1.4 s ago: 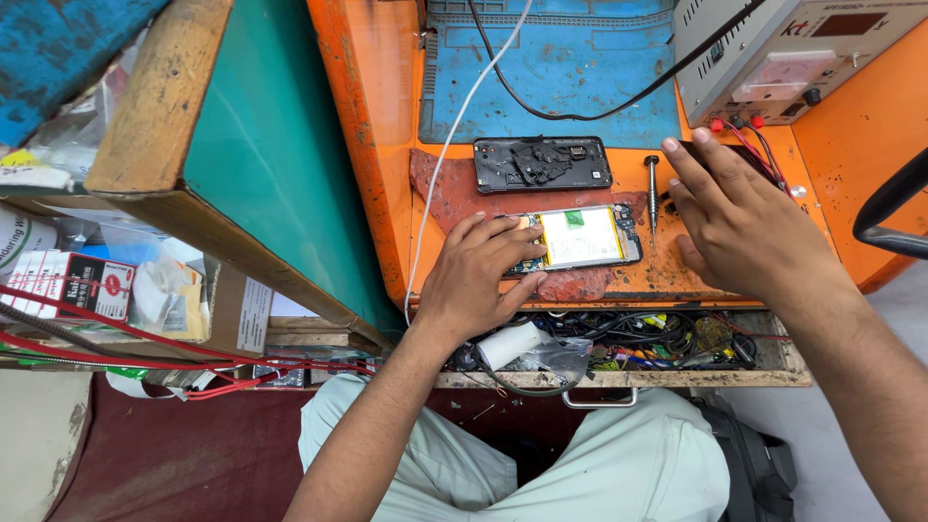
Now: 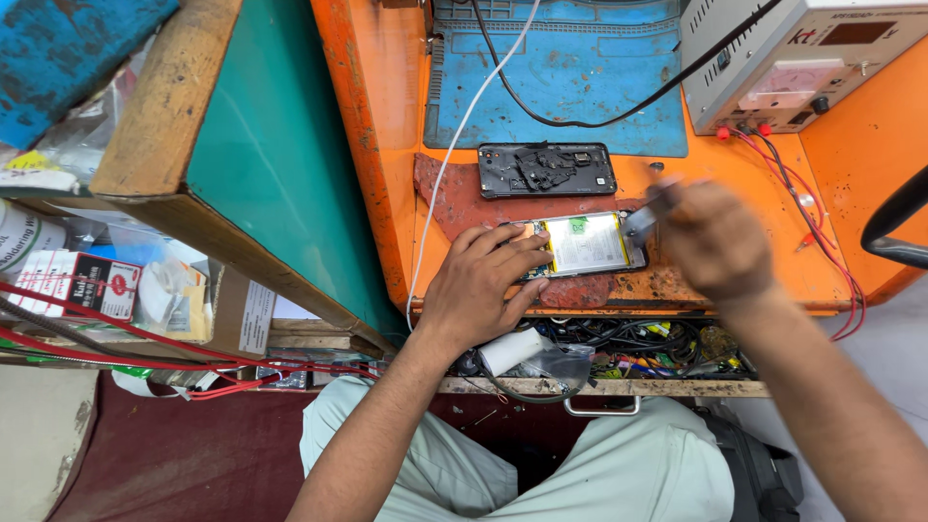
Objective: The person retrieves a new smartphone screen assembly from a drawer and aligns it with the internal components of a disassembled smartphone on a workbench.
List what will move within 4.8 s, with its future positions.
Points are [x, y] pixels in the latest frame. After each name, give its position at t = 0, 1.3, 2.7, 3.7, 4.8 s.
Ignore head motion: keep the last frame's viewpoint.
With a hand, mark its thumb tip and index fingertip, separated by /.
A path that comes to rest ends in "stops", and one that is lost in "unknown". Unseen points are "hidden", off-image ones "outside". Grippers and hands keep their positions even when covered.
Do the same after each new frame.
black smartphone screen assembly: [657, 207] [616, 213] [632, 233] stops
open smartphone body with exposed battery and board: [573, 245] [561, 256] [539, 246] stops
silver precision screwdriver: [657, 174] [657, 174] [657, 174] [666, 204] [697, 176]
left hand: [543, 284]/[544, 262] [545, 287]/[550, 259] [543, 285]/[549, 262] [546, 281]/[533, 264] [549, 286]/[531, 245]
right hand: [666, 189]/[666, 187] [571, 244]/[562, 234] [574, 255]/[564, 240] [576, 271]/[561, 240] [576, 271]/[560, 240]

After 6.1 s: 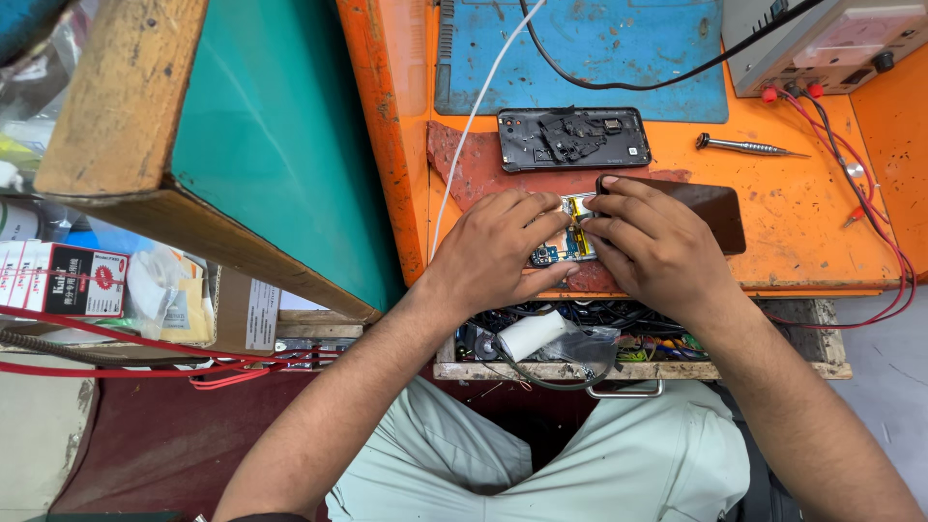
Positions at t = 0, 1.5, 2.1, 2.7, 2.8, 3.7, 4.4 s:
black smartphone screen assembly: [679, 215] [677, 214] [678, 210] [684, 212] [684, 213] [701, 213] [702, 208]
left hand: [572, 273]/[562, 221] [556, 269]/[573, 242] [556, 277]/[560, 260] [556, 276]/[560, 260] [556, 274]/[558, 260] stops
right hand: [593, 241]/[588, 224] [593, 245]/[581, 229] [597, 250]/[578, 233] [592, 278]/[596, 246] [584, 274]/[582, 239] [568, 268]/[583, 226] [577, 272]/[580, 226]

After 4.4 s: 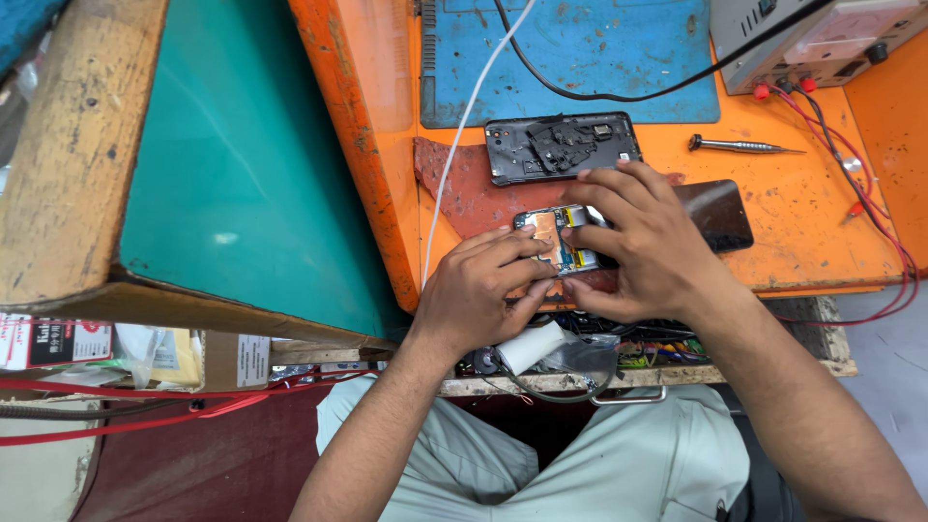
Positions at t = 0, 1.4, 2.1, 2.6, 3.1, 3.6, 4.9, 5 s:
black smartphone screen assembly: [696, 216] [692, 222] [659, 234] stops
left hand: [546, 285]/[548, 272] [546, 286]/[548, 275] [552, 260]/[543, 213] [547, 261]/[551, 207] stops
right hand: [572, 286]/[573, 240] [567, 294]/[562, 229] [599, 306]/[599, 291] [590, 305]/[591, 284] stops

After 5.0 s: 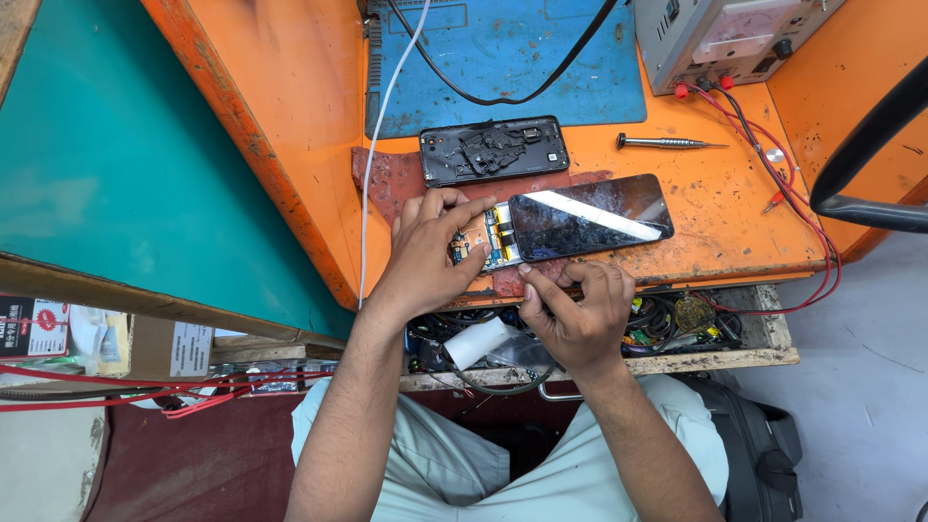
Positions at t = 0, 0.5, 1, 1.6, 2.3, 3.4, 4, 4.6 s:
left hand: [484, 253]/[491, 201] [484, 254]/[491, 202] [485, 254]/[492, 201] [485, 254]/[492, 201] [485, 253]/[491, 201] [486, 250]/[489, 191] [523, 264]/[495, 175] [531, 276]/[509, 200]
right hand: [526, 289]/[527, 269] [526, 288]/[527, 269] [524, 289]/[527, 270] [524, 288]/[527, 270] [528, 290]/[528, 268] [594, 259]/[605, 251] [656, 251]/[697, 214] [657, 243]/[693, 214]

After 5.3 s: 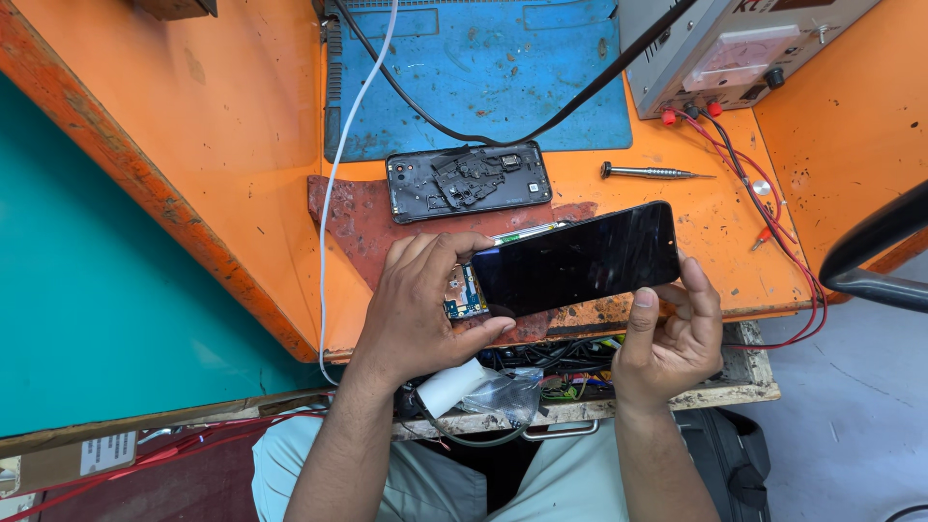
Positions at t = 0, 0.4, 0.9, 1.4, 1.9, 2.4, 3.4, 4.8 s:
open smartphone body with exposed battery and board: [470, 289] [468, 289] [468, 289] [468, 290] [467, 294] [465, 296] [492, 286] [467, 278]
left hand: [507, 327]/[482, 244] [507, 328]/[484, 243] [506, 328]/[483, 245] [506, 329]/[483, 245] [510, 339]/[492, 235] [499, 324]/[487, 222] [493, 337]/[454, 293] [484, 320]/[460, 287]
right hand: [644, 293]/[687, 265] [644, 294]/[716, 268] [643, 293]/[707, 269] [642, 294]/[700, 270] [640, 292]/[682, 270] [649, 283]/[666, 264] [631, 269]/[637, 262] [668, 342]/[664, 319]

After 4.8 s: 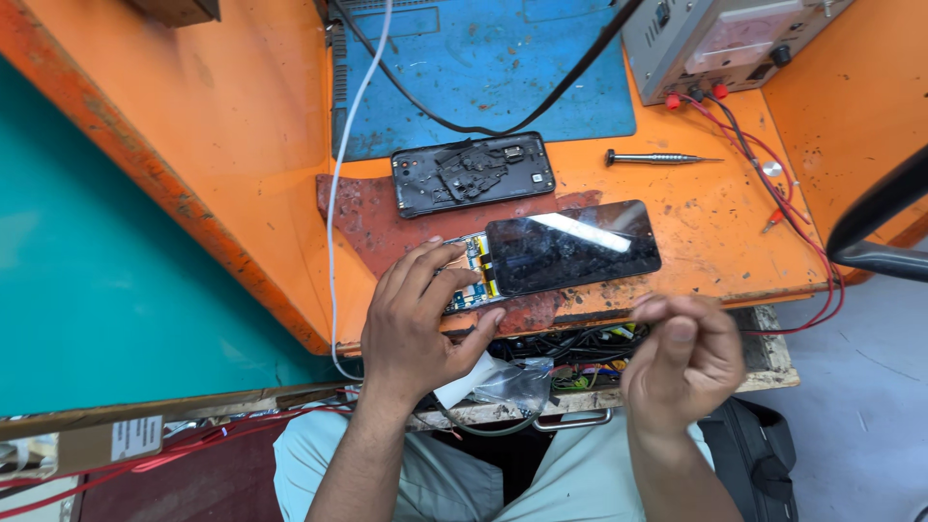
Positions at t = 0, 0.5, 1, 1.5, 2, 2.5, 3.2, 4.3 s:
open smartphone body with exposed battery and board: [478, 271] [480, 271] [479, 270] [481, 271] [477, 277] [478, 272] [478, 276] [488, 249]
left hand: [496, 312]/[472, 280] [497, 310]/[473, 279] [497, 311]/[463, 257] [485, 304]/[462, 267] [482, 311]/[458, 262] [485, 307]/[472, 267] [486, 310]/[475, 264] [467, 246]/[475, 219]
right hand: [681, 329]/[678, 306] [620, 357]/[597, 365] [648, 328]/[627, 333] [594, 371]/[576, 360] [512, 357]/[518, 352] [510, 357]/[521, 346] [516, 345]/[527, 335] [506, 338]/[517, 330]

